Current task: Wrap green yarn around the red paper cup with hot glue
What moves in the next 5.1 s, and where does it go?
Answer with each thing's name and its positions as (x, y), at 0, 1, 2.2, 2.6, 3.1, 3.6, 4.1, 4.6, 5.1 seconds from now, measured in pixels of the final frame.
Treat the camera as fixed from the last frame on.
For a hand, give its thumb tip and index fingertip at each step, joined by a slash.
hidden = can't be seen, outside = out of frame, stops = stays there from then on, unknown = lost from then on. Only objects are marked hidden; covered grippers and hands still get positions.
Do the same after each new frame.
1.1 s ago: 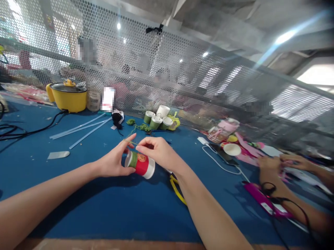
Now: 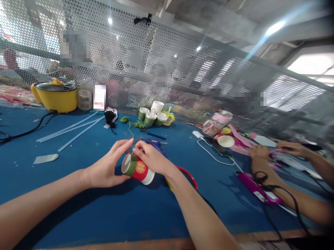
red paper cup: (138, 169) (129, 162) (131, 166) (131, 167) (136, 167) (138, 169) (139, 171) (138, 169) (136, 165)
green yarn: (131, 133) (130, 136) (128, 136) (128, 137) (132, 136) (138, 136) stops
blue hot glue gun: (157, 147) (157, 147) (157, 147) (157, 147) (157, 147) (157, 147) (153, 144) (166, 133) (163, 141)
left hand: (127, 172)/(134, 139) (134, 165)/(127, 139) (129, 162)/(129, 139) (129, 163)/(129, 141) (129, 168)/(128, 139) (128, 172)/(135, 143) (127, 174)/(140, 152) (128, 171)/(134, 157) (127, 167)/(131, 154)
right hand: (133, 148)/(136, 153) (130, 149)/(129, 153) (131, 149)/(131, 152) (130, 151)/(130, 154) (133, 138)/(135, 140) (141, 129)/(140, 133) (156, 151)/(155, 148) (164, 144)/(165, 140) (158, 152)/(157, 153)

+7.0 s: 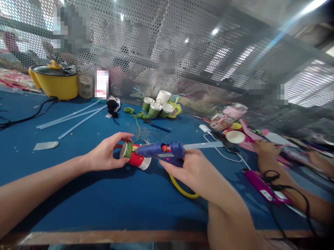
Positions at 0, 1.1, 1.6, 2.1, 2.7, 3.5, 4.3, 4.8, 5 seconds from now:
right hand: (161, 157)/(165, 165) (162, 154)/(164, 163) (163, 155)/(162, 161) (162, 157)/(161, 161) (163, 155)/(163, 162) (163, 162)/(168, 173) (163, 157)/(164, 165) (161, 162)/(170, 173) (162, 163)/(172, 175)

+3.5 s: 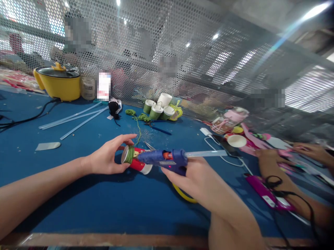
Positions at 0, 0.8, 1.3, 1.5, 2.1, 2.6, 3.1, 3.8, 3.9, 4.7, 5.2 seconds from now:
red paper cup: (136, 161) (137, 161) (136, 160) (136, 160) (136, 160) (137, 160) (138, 160) (140, 161) (140, 161) (142, 166) (142, 164)
blue hot glue gun: (166, 158) (167, 153) (164, 158) (164, 159) (166, 156) (165, 153) (162, 146) (163, 138) (168, 140) stops
left hand: (128, 163)/(137, 136) (128, 163)/(136, 135) (129, 160)/(134, 134) (129, 160)/(134, 133) (128, 160)/(136, 135) (127, 162)/(137, 136) (127, 162)/(138, 137) (128, 165)/(142, 141) (128, 165)/(142, 141) (130, 170)/(146, 145) (130, 170)/(143, 138)
right hand: (164, 166)/(169, 176) (164, 160)/(165, 169) (162, 165)/(171, 177) (163, 166)/(173, 178) (163, 164)/(170, 176) (164, 160)/(166, 168) (161, 153)/(162, 157) (163, 138)/(165, 144) (158, 136)/(159, 143) (133, 147)/(134, 147) (138, 143)/(140, 146)

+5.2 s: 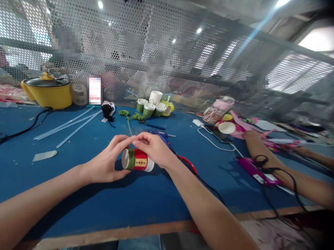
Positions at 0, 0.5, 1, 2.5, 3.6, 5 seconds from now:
red paper cup: (138, 160) (140, 165) (142, 168) (134, 155) (131, 157) (137, 164)
green yarn: (130, 129) (137, 131) (136, 132) (131, 120) (126, 119) (117, 137)
left hand: (128, 168)/(136, 136) (130, 170)/(133, 137) (131, 173)/(137, 140) (127, 157)/(132, 139) (131, 163)/(131, 149) (130, 166)/(133, 140)
right hand: (132, 141)/(135, 144) (139, 133)/(141, 136) (137, 135)/(139, 139) (133, 138)/(134, 141) (133, 141)/(133, 146) (113, 126)/(117, 130)

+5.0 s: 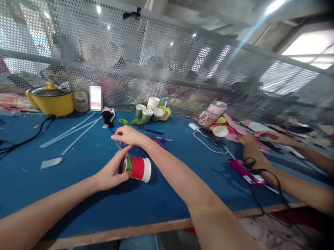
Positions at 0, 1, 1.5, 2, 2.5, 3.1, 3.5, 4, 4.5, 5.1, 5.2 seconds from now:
red paper cup: (137, 169) (134, 161) (131, 157) stops
green yarn: (118, 144) (121, 134) stops
blue hot glue gun: (159, 140) (157, 135) (155, 144) (153, 150) (153, 153) (153, 154) (153, 152) (153, 154) (152, 156) (154, 151) (154, 150)
left hand: (131, 171)/(133, 146) (126, 164)/(126, 135) (124, 161)/(123, 133) (124, 159)/(121, 132) (125, 158)/(120, 131) (124, 158)/(120, 131) (123, 161)/(122, 131) (124, 161)/(122, 131) (124, 159)/(121, 130) (124, 162)/(124, 132) (124, 162)/(125, 132)
right hand: (115, 133)/(118, 137) (161, 142)/(160, 140) (149, 152)/(155, 159) (147, 156)/(147, 158) (148, 157)/(146, 161) (148, 159)/(148, 162) (148, 156)/(147, 160) (148, 157)/(147, 162) (148, 160)/(146, 162) (150, 155)/(148, 158) (150, 155)/(148, 159)

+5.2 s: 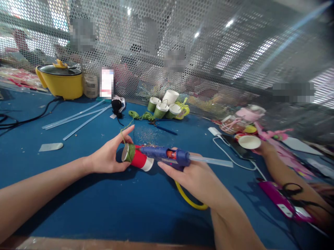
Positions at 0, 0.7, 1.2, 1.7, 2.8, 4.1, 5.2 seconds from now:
blue hot glue gun: (169, 154) (171, 157) (171, 153) (173, 155) (168, 162) (169, 153) (173, 135)
right hand: (163, 159)/(159, 163) (164, 163)/(160, 165) (162, 161)/(157, 158) (162, 162)/(158, 159) (162, 168)/(158, 168) (160, 161)/(157, 159) (170, 137)/(171, 145)

